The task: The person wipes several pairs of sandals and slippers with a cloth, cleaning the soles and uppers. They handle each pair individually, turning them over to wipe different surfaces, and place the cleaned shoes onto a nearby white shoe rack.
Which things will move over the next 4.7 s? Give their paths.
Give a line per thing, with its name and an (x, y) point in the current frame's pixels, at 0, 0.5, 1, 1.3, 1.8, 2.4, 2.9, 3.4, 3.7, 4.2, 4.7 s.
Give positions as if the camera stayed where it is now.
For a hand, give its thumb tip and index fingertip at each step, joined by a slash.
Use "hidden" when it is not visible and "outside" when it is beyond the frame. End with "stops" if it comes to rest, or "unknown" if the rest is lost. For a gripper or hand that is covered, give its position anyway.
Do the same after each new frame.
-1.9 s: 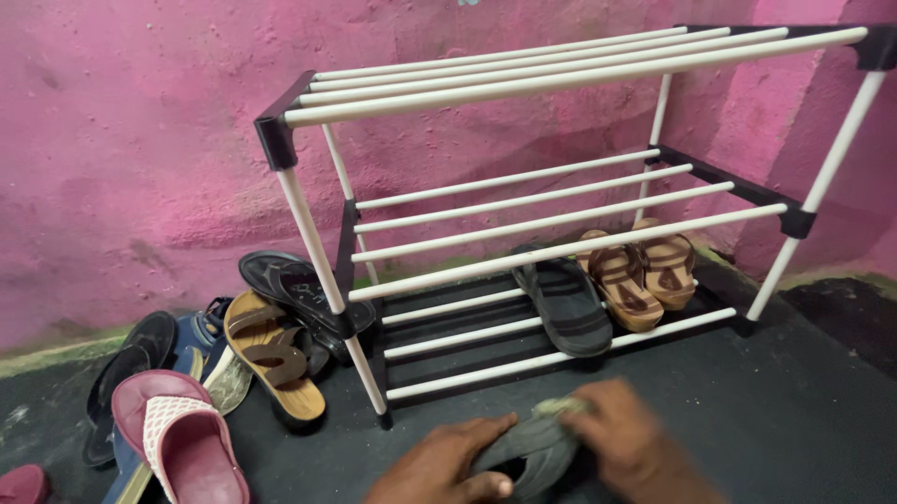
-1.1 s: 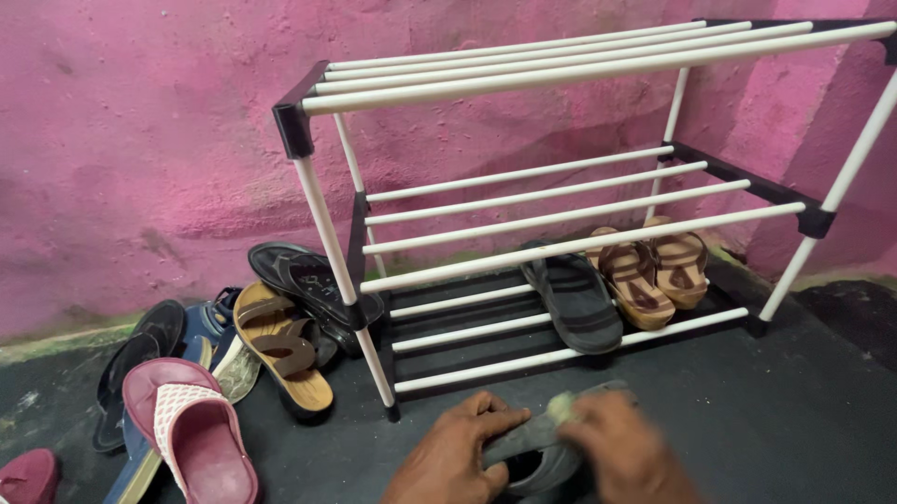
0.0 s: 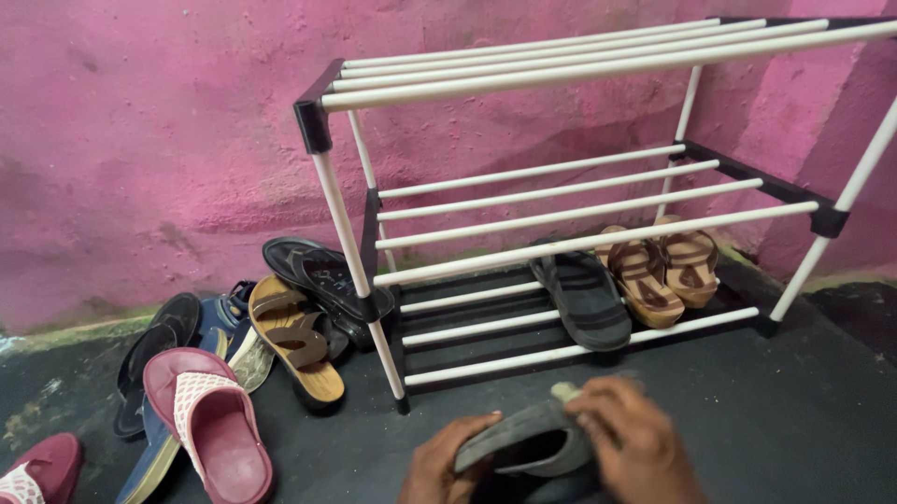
dark gray flip-flop: (530, 451) (567, 440) (585, 421) (601, 403) (567, 385) (636, 394) (615, 425) (566, 387) (544, 397) (529, 352) (517, 310)
small green cloth: (566, 393) (602, 386) (618, 370) (636, 353) (573, 373) (663, 344) (632, 383) (690, 433) (700, 421) stops
left hand: (491, 454)/(496, 418) (521, 463)/(539, 407) (555, 425)/(553, 371) (570, 420)/(581, 366) (585, 387)/(538, 288) (613, 408)/(611, 362) (594, 453)/(562, 428) (538, 365)/(521, 365) (506, 352)/(512, 359) (487, 330)/(478, 324) (544, 369)/(480, 324)
right hand: (576, 419)/(570, 405) (620, 407)/(609, 388) (646, 394)/(641, 380) (664, 377)/(656, 368) (571, 439)/(557, 413) (704, 353)/(711, 339) (683, 387)/(666, 371) (691, 423)/(683, 402) (648, 438)/(634, 392) (580, 406)/(576, 378) (555, 349)/(559, 330)

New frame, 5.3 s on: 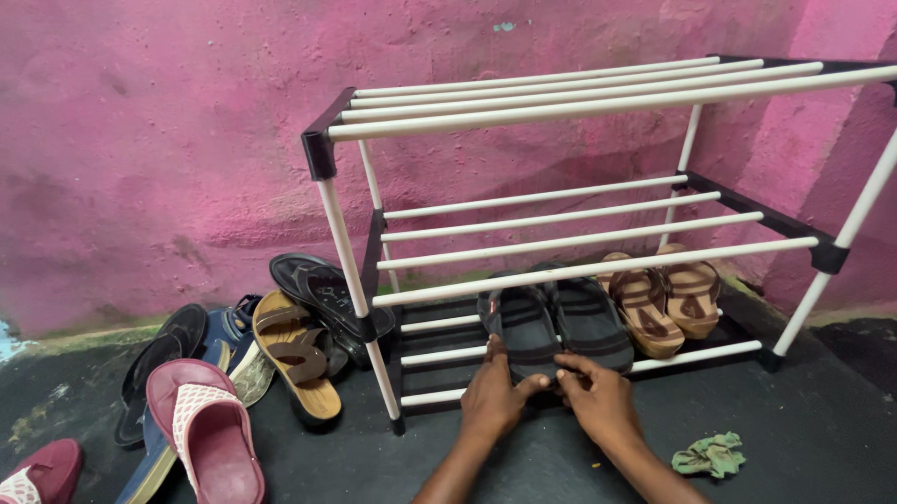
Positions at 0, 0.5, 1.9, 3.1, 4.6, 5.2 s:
small green cloth: (711, 455) (711, 455) (711, 455) (621, 447) (573, 478) (579, 471)
pink sandal with white strap: (205, 430) (205, 430) (296, 478) (543, 473) (542, 465) (543, 464)
left hand: (548, 380)/(489, 338) (484, 423)/(470, 374) (291, 489)/(266, 437) outside/(514, 421) (539, 502)/(542, 492) (539, 498)/(541, 488)
right hand: (560, 371)/(557, 356) (521, 393)/(514, 380) outside/(335, 449) (622, 460)/(605, 430) (586, 478)/(566, 460) (595, 465)/(575, 452)

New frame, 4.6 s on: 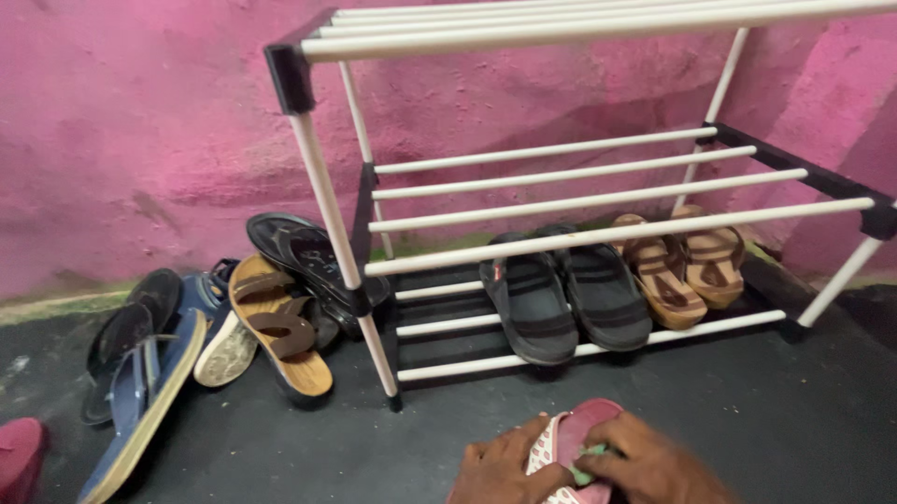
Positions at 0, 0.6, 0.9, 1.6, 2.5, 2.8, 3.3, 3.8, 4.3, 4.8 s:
small green cloth: (590, 462) (598, 452) (603, 446) (565, 444) (586, 410) (602, 431) (620, 413) (569, 438) (597, 430) (629, 419)
pink sandal with white strap: (563, 455) (563, 453) (562, 461) (556, 473) (562, 463) (561, 462) (567, 461) (560, 465) (563, 462) (569, 460)
left hand: (560, 495)/(562, 483) (558, 489)/(559, 477) (552, 488)/(558, 475) (550, 481)/(549, 448) (561, 482)/(554, 455) (564, 487)/(555, 456) (551, 482)/(554, 455) (562, 485)/(551, 447) stops
right hand: (611, 468)/(589, 449) (622, 455)/(601, 441) (623, 454)/(599, 442) (582, 450)/(571, 432) (598, 426)/(593, 413) (618, 448)/(605, 430) (623, 439)/(605, 422) (590, 438)/(573, 425) (613, 442)/(597, 428) (636, 445)/(617, 429)

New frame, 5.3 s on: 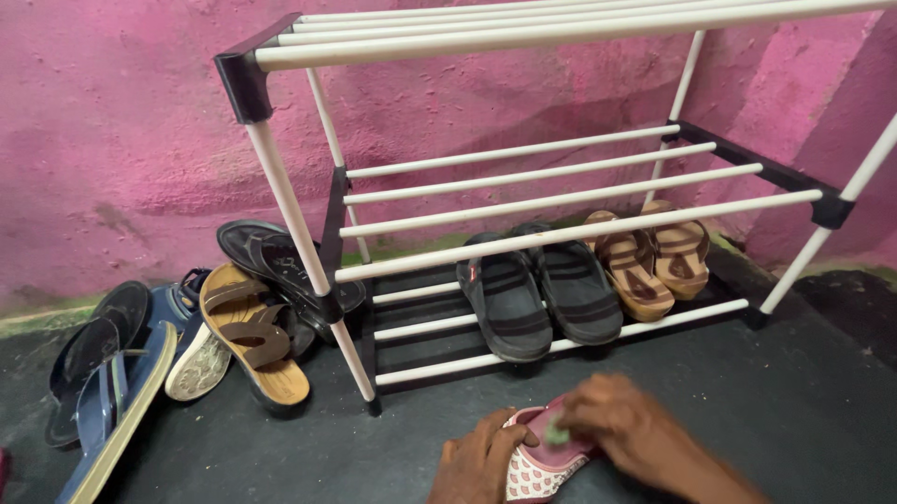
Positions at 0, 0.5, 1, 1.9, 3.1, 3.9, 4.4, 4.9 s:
small green cloth: (556, 430) (539, 425) (541, 434) hidden (581, 447) (533, 439) (539, 418) (570, 432)
left hand: (520, 459)/(526, 433) (532, 487)/(519, 430) (542, 486)/(522, 436) (534, 478)/(523, 435) (527, 461)/(523, 435) (536, 477)/(518, 432) (529, 475)/(519, 431) (520, 469)/(522, 436)
right hand: (577, 438)/(558, 426) (561, 441)/(541, 430) (562, 438)/(538, 427) (552, 464)/(540, 459) (603, 448)/(590, 436) (550, 434)/(542, 418) (556, 426)/(553, 410) (574, 433)/(556, 419)

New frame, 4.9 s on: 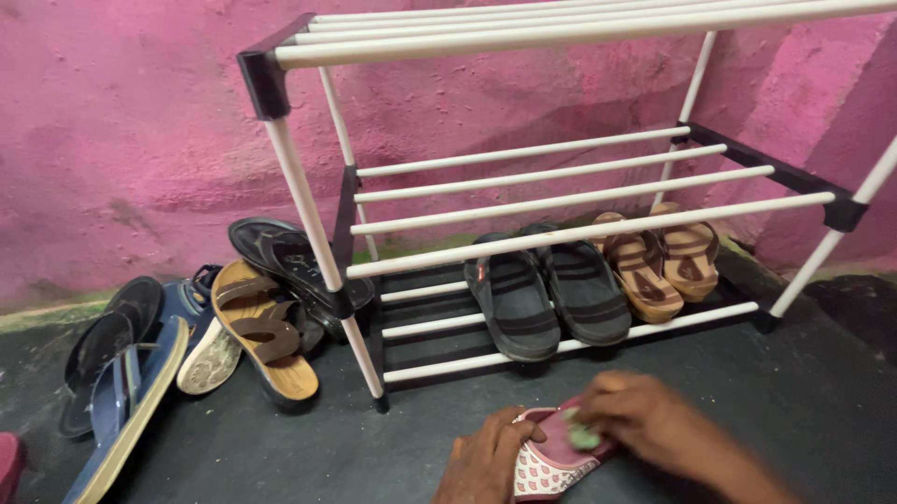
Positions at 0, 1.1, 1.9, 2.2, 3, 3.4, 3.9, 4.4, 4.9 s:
small green cloth: (582, 431) (599, 422) (591, 397) (576, 414) (583, 451) (579, 454) (573, 458) (633, 414) (542, 417)
left hand: (531, 466)/(534, 433) (528, 464)/(533, 432) (529, 461)/(533, 432) (538, 477)/(534, 438) (534, 469)/(541, 436) (547, 481)/(535, 430) (548, 481)/(534, 431) (538, 481)/(532, 438) (528, 491)/(506, 406)
right hand: (586, 432)/(568, 418) (613, 436)/(599, 421) (594, 416)/(585, 401) (587, 434)/(577, 420) (597, 448)/(577, 435) (555, 456)/(551, 441) (582, 466)/(564, 458) (645, 418)/(629, 404) (556, 433)/(539, 412)

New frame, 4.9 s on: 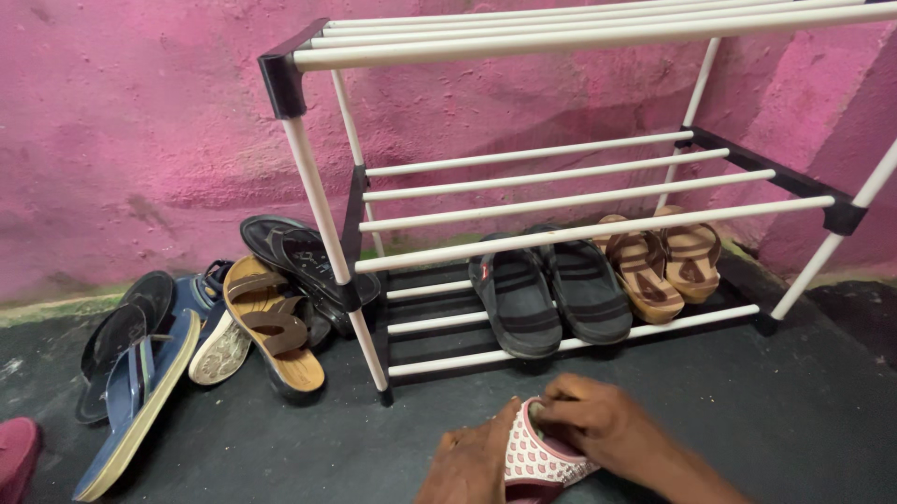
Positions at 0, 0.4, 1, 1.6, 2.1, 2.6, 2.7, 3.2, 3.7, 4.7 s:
small green cloth: (538, 414) (541, 435) (571, 449) (569, 439) (567, 431) (588, 413) (596, 414) (529, 482) hidden hidden
pink sandal with white strap: (538, 455) (542, 461) (546, 461) (543, 460) (547, 466) (560, 468) (562, 467) (578, 451) (581, 440) (556, 462)
left hand: (525, 488)/(503, 404) (515, 467)/(509, 406) (522, 474)/(510, 398) (508, 470)/(507, 400) (511, 467)/(525, 405) (495, 479)/(506, 411) (505, 487)/(505, 407) outside/(509, 402) (520, 495)/(511, 401) outside/(513, 397)
right hand: (551, 429)/(536, 409) (538, 444)/(538, 433) (559, 467)/(555, 455) (561, 464)/(557, 453) (566, 436)/(569, 421) (608, 416)/(585, 394) (610, 410)/(590, 395) (529, 498)/(543, 491) (543, 489)/(547, 471) (557, 491)/(537, 476)

